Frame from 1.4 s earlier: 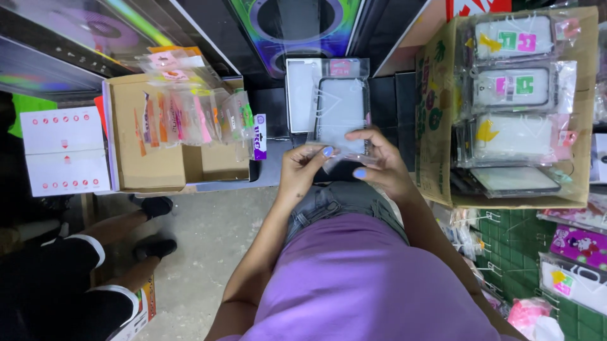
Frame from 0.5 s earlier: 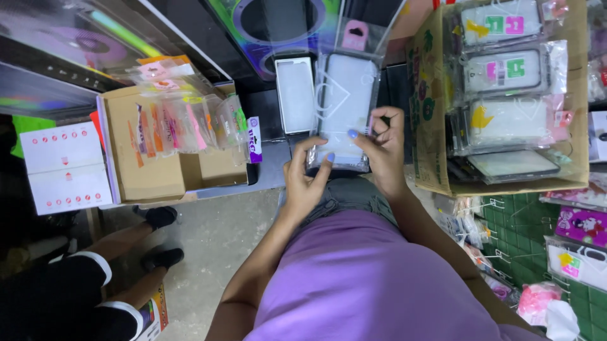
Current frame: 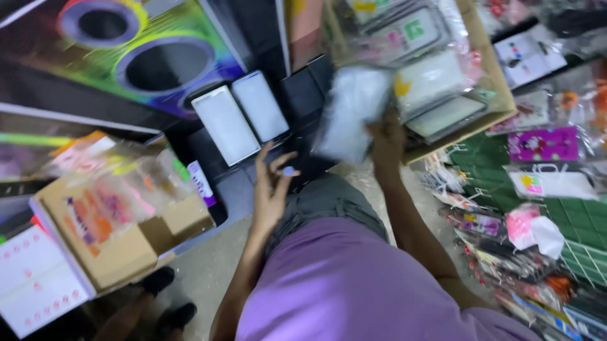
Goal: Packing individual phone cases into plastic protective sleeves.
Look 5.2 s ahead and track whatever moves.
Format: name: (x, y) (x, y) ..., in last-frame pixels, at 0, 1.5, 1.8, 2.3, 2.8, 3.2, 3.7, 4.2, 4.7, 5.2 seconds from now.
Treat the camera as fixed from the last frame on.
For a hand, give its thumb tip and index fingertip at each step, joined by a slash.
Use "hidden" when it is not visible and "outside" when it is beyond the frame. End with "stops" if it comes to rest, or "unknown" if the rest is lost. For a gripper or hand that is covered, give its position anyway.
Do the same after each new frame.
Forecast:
clear sleeve with purple UKG header: (197, 184) (122, 206) (112, 211) (170, 199) (213, 149) (221, 116) (220, 116) (197, 133) (137, 141) (151, 163)
dark-rimmed phone case with white insert: (261, 106) (237, 117) (241, 114) (211, 153) (193, 160) (200, 130) (203, 118) (259, 76) (244, 219) (226, 205)
left hand: (287, 172)/(269, 143) (136, 218)/(124, 212) (107, 229)/(103, 229) (93, 196)/(88, 198) (147, 167)/(92, 159) (222, 207)/(208, 203) (243, 227)/(233, 228) (227, 206)/(206, 190) (199, 202)/(155, 180) (208, 212)/(158, 177)
right hand: (368, 125)/(377, 116) (251, 135)/(259, 99) (253, 140)/(264, 96) (245, 154)/(233, 127) (230, 146)/(225, 143) (236, 120)/(232, 116) (241, 111)/(241, 108) (290, 78)/(289, 78) (279, 202)/(249, 178) (261, 193)/(246, 149)

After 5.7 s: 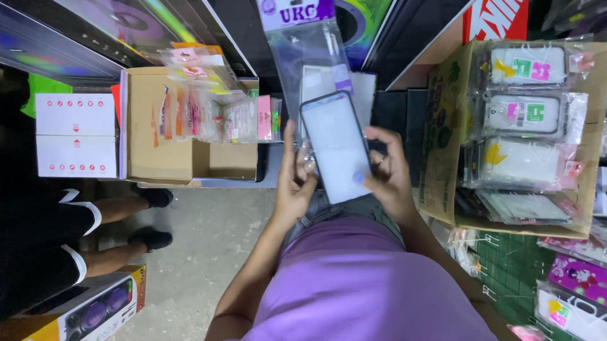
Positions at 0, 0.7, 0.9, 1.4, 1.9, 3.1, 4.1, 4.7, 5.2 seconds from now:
clear sleeve with purple UKG header: (316, 81) (357, 111) (370, 121) (394, 106) (413, 120) (532, 196) stops
dark-rimmed phone case with white insert: (337, 147) (359, 120) (372, 126) (390, 120) (412, 132) (525, 196) stops
clear sleeve with pink tab and yellow sticker: (252, 118) (252, 118) (252, 118) (252, 118) (252, 118) (252, 118) (218, 113) (267, 133) (310, 106)
phone case with purple and yellow patterned rim: (363, 95) (363, 95) (363, 95) (363, 95) (363, 95) (363, 95) (347, 100) (301, 127) (346, 90)
left hand: (315, 176)/(287, 124) (324, 200)/(348, 154) (340, 214)/(357, 161) (363, 170)/(363, 164) (379, 159)/(379, 130) (299, 145)/(295, 125) (197, 120)/(192, 107) (238, 97)/(244, 85) (297, 157)/(289, 134)
right hand: (354, 177)/(367, 131) (383, 172)/(368, 127) (385, 144)/(383, 119) (395, 148)/(395, 133) (408, 183)/(417, 142) (389, 125)/(398, 112) (349, 112)/(374, 90) (331, 137)/(323, 116) (369, 105)/(348, 80)

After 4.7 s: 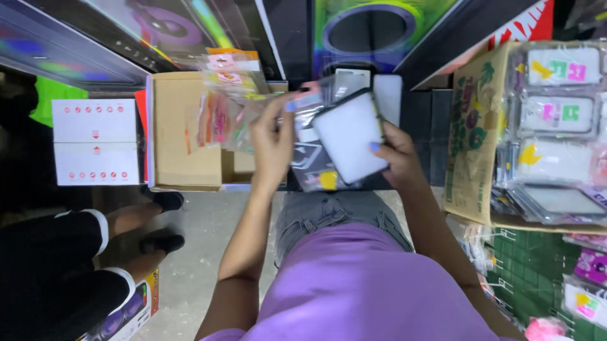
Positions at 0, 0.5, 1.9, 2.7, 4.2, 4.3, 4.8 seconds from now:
clear sleeve with pink tab and yellow sticker: (313, 142) (366, 117) (364, 134) (359, 135) (342, 94) (346, 99) (354, 115)
phone case with purple and yellow patterned rim: (351, 137) (417, 104) (402, 95) (398, 98) (379, 175) (379, 176) (380, 167)
left hand: (289, 108)/(295, 95) (351, 169)/(346, 146) (364, 180)/(358, 177) (362, 194)/(363, 196) (327, 150)/(332, 125) (330, 149)/(337, 127) (334, 166)/(358, 136)
right hand: (375, 146)/(366, 124) (432, 119)/(406, 92) (413, 110)/(406, 98) (412, 110)/(406, 103) (394, 175)/(390, 135) (395, 175)/(394, 132) (390, 168)/(389, 144)

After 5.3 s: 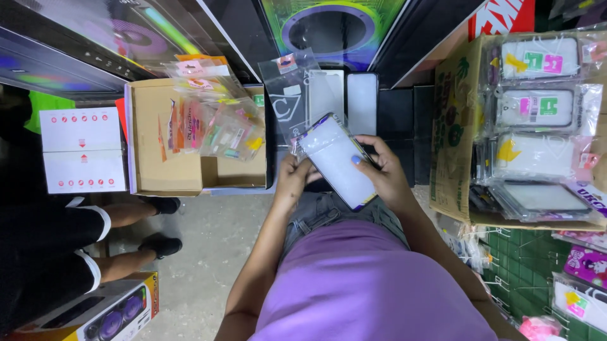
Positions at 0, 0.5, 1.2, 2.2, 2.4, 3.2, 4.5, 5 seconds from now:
clear sleeve with pink tab and yellow sticker: (296, 102) (290, 121) (286, 123) (300, 130) (306, 132) (355, 116) (336, 91) (354, 91)
phone case with purple and yellow patterned rim: (340, 162) (347, 167) (328, 167) (312, 153) (312, 138) (352, 124) (336, 100) (350, 106)
left hand: (309, 161)/(299, 143) (310, 168)/(316, 158) (322, 185)/(325, 165) (318, 192)/(317, 162) (317, 203)/(329, 176) (329, 184)/(329, 195) (327, 149)/(327, 148) (326, 154)/(335, 148)
right hand: (354, 161)/(355, 140) (360, 160)/(353, 146) (342, 166)/(342, 145) (337, 199)/(335, 141) (334, 189)/(351, 132) (370, 154)/(364, 130) (366, 155)/(363, 154) (377, 152)/(388, 145)

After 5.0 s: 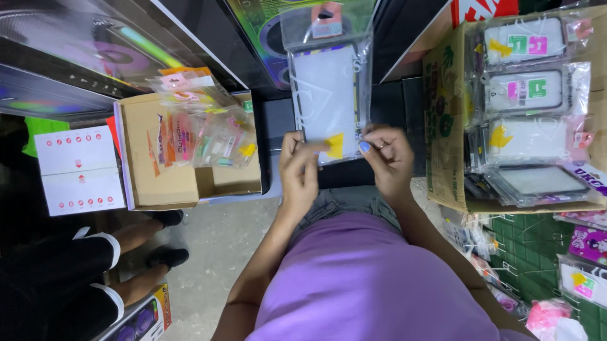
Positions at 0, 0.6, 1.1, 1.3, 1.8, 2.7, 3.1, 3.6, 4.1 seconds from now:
clear sleeve with pink tab and yellow sticker: (328, 87) (399, 102) (533, 124) (526, 120) (504, 125) stops
phone case with purple and yellow patterned rim: (326, 102) (394, 110) (530, 124) (523, 120) (503, 125) stops
black-rimmed phone case with white insert: (348, 101) (348, 101) (348, 101) (348, 101) (336, 97) (343, 94) (315, 97) (245, 159) (258, 154)
clear sleeve with teal tab and yellow sticker: (224, 141) (224, 141) (224, 141) (224, 141) (211, 131) (210, 134) (208, 129) (251, 153) (256, 147)
left hand: (313, 153)/(321, 145) (351, 159)/(357, 124) (287, 136)/(274, 105) (253, 138)/(237, 112) (211, 150)/(190, 136) (187, 140)/(182, 136) (189, 133)/(183, 129) (205, 134)/(203, 129) (220, 153)/(220, 129)
right hand: (365, 146)/(374, 138) (378, 156)/(375, 141) (512, 140)/(543, 134) (508, 137)/(544, 132) (338, 115)/(358, 91) (353, 101)/(359, 96) (334, 102)/(335, 96) (272, 152)/(265, 143) (287, 148)/(280, 140)

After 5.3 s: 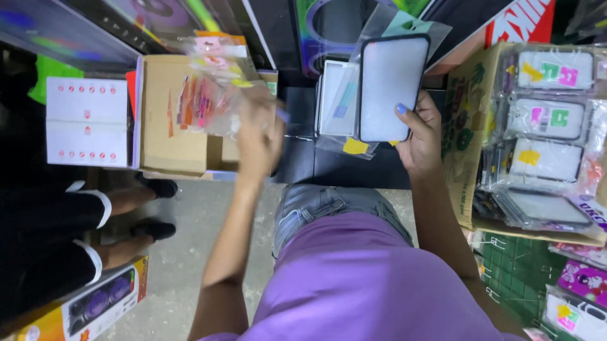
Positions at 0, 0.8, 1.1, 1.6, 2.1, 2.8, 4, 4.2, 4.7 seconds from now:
black-rimmed phone case with white insert: (392, 89) (376, 107) (391, 103) (389, 104) (417, 92) (392, 159) (374, 168) (377, 182) (381, 173)
clear sleeve with teal tab and yellow sticker: (370, 81) (380, 82) (373, 93) (361, 101) (379, 101) (329, 82) (325, 95) (318, 99) (333, 113)
left hand: (280, 119)/(280, 106) (330, 156)/(329, 149) (337, 169)/(336, 162) (349, 168)/(341, 161) (344, 183)/(341, 175) (321, 136)/(326, 125) (330, 150)/(336, 129) (329, 155)/(337, 124) (337, 138)/(343, 126)
right hand: (400, 109)/(402, 100) (391, 123)/(383, 105) (400, 118)/(376, 93) (396, 118)/(368, 98) (422, 107)/(400, 86) (408, 155)/(398, 141) (381, 171)/(377, 150) (383, 182)/(374, 159) (386, 176)/(379, 158)

